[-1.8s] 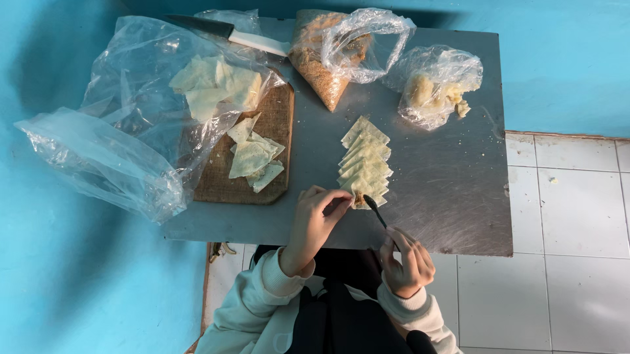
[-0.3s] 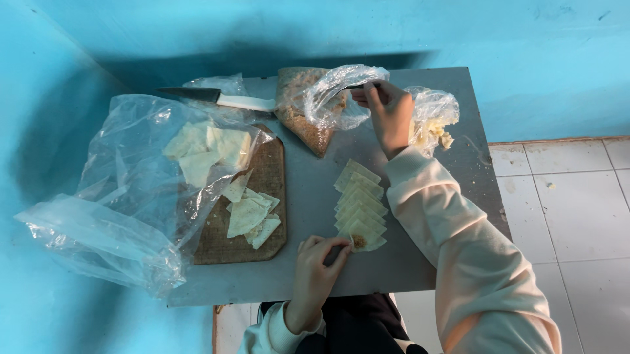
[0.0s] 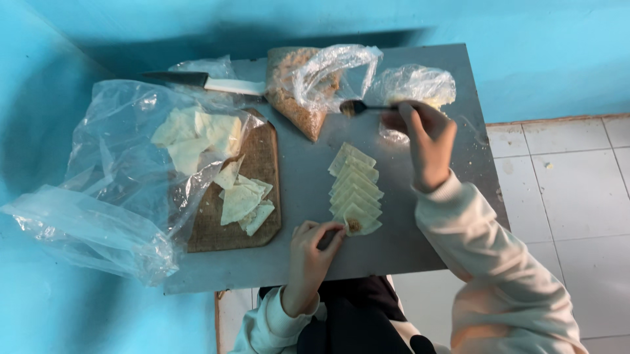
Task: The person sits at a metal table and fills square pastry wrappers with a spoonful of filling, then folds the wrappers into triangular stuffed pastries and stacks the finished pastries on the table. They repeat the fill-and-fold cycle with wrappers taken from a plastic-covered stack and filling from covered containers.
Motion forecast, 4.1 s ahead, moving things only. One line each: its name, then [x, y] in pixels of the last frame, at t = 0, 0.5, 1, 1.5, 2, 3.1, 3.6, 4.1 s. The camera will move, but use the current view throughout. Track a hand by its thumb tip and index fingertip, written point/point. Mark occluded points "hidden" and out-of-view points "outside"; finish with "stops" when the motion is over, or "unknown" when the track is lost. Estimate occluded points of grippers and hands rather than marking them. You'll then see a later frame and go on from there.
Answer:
small black spoon: [374, 107] [378, 231] [377, 238] [392, 152] [332, 81] stops
right hand: [407, 110]/[397, 108] [398, 242]/[398, 233] [393, 256]/[392, 247] [423, 177]/[416, 163] [365, 125]/[362, 106] [377, 229]/[379, 221] [361, 229]/[365, 218] [363, 233]/[361, 219]

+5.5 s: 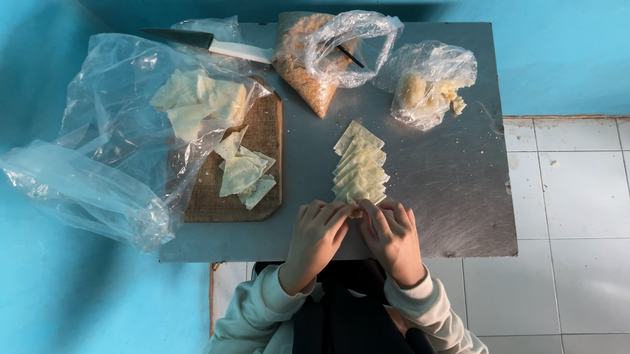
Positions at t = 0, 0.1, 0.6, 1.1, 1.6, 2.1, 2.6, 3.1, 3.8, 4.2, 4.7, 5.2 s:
left hand: [346, 224]/[354, 206] [345, 221]/[352, 206] [343, 220]/[351, 206] [352, 222]/[350, 209] [350, 216]/[352, 207] [351, 211]/[350, 205] [349, 213]/[349, 205] [349, 212]/[350, 202] [344, 211]/[350, 200] [349, 207]/[348, 198] stops
right hand: [365, 218]/[362, 197] [364, 217]/[362, 197] [380, 232]/[366, 216] [378, 232]/[367, 210] [367, 223]/[367, 209] [364, 210]/[365, 203] [374, 218]/[368, 201] [368, 222]/[361, 206] [366, 214]/[362, 201] [370, 212]/[365, 197] stops

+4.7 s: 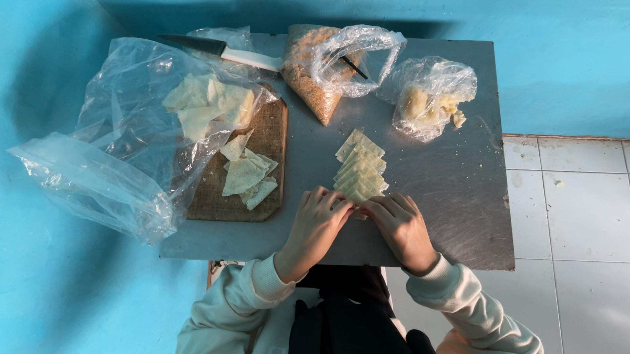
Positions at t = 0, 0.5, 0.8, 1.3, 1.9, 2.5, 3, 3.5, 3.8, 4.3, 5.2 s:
square pastry wrapper: [356, 207] [356, 207] [357, 206] [358, 206] [358, 204] [358, 202] [358, 199] [356, 198] [357, 197] [356, 196] [358, 192]
left hand: [351, 213]/[351, 203] [349, 211]/[352, 201] [352, 214]/[352, 203] [352, 211]/[351, 202] [354, 209]/[353, 200] [354, 206]/[353, 197] [354, 206]/[355, 195] [353, 205]/[353, 195] [351, 208]/[355, 192] [353, 202]/[352, 194] [352, 199]/[352, 190]
right hand: [369, 216]/[365, 202] [369, 218]/[365, 203] [371, 217]/[365, 203] [370, 216]/[370, 202] [367, 213]/[369, 201] [366, 212]/[367, 200] [367, 205]/[366, 195] [368, 208]/[363, 197] [368, 206]/[364, 194] stops

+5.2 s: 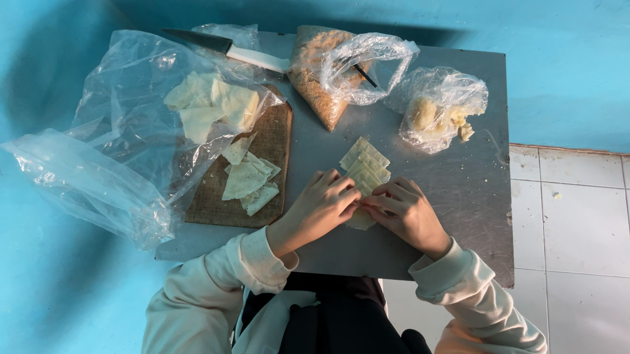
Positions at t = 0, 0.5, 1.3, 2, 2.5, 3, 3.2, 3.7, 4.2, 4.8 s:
square pastry wrapper: [360, 201] [359, 199] [356, 194] [362, 185] [442, 265] hidden hidden hidden hidden hidden
left hand: [354, 208]/[354, 199] [355, 205]/[354, 195] [350, 197]/[350, 190] [355, 190]/[357, 179] [351, 188]/[354, 177] [356, 219]/[343, 202] [356, 216]/[342, 201] [352, 212]/[346, 205] [352, 213]/[359, 195] [359, 211]/[365, 191]
right hand: [371, 213]/[367, 200] [372, 210]/[366, 197] [367, 208]/[364, 190] [368, 196]/[368, 180] [439, 276]/[438, 262] [411, 235]/[399, 220] [407, 227]/[398, 207] [383, 282]/[367, 255] [425, 312]/[412, 299] [405, 166]/[394, 154]

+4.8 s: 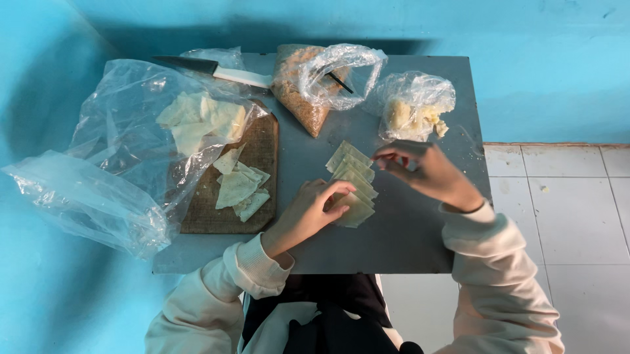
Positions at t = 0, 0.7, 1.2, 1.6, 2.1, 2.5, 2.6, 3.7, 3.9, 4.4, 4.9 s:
small black spoon: [337, 80] [341, 83] [347, 71] [350, 77] [347, 70] [370, 91] [382, 126] [361, 227] stops
left hand: [348, 210]/[352, 190] [333, 217]/[330, 205] [330, 225]/[320, 213] [330, 225]/[324, 217] [329, 223]/[328, 211] [331, 227]/[328, 208] [329, 227]/[329, 207] [340, 217]/[336, 201] [339, 218]/[334, 202] [335, 220]/[327, 202] [337, 219]/[327, 195]
right hand: [386, 163]/[375, 153] [341, 97]/[348, 79] [329, 69]/[334, 71] [338, 73]/[340, 73] [349, 64]/[344, 68] [398, 91]/[386, 90] [416, 129]/[403, 127] [369, 249]/[370, 241] [367, 251]/[368, 243] stops

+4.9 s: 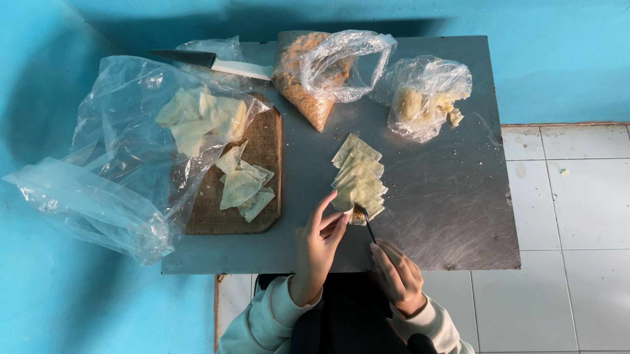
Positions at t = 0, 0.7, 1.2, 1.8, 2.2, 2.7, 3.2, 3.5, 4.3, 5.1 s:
small black spoon: [370, 229] [369, 226] [375, 231] [372, 239] [383, 227] [392, 216] [356, 73] [346, 67] stops
left hand: [346, 217]/[334, 192] [343, 215]/[332, 192] [344, 217]/[335, 194] [345, 217]/[336, 194] [347, 218]/[345, 210] [351, 219]/[345, 213] [351, 220]/[345, 217] [350, 222]/[346, 217] [350, 215]/[347, 212] [348, 219]/[353, 209]
right hand: [376, 250]/[377, 244] [375, 250]/[375, 241] [384, 256]/[384, 250] [381, 261]/[382, 255] [394, 248]/[396, 242] [408, 239]/[412, 232] [377, 67]/[369, 63] [362, 82]/[358, 70] [384, 215]/[388, 205] [370, 219]/[374, 209]

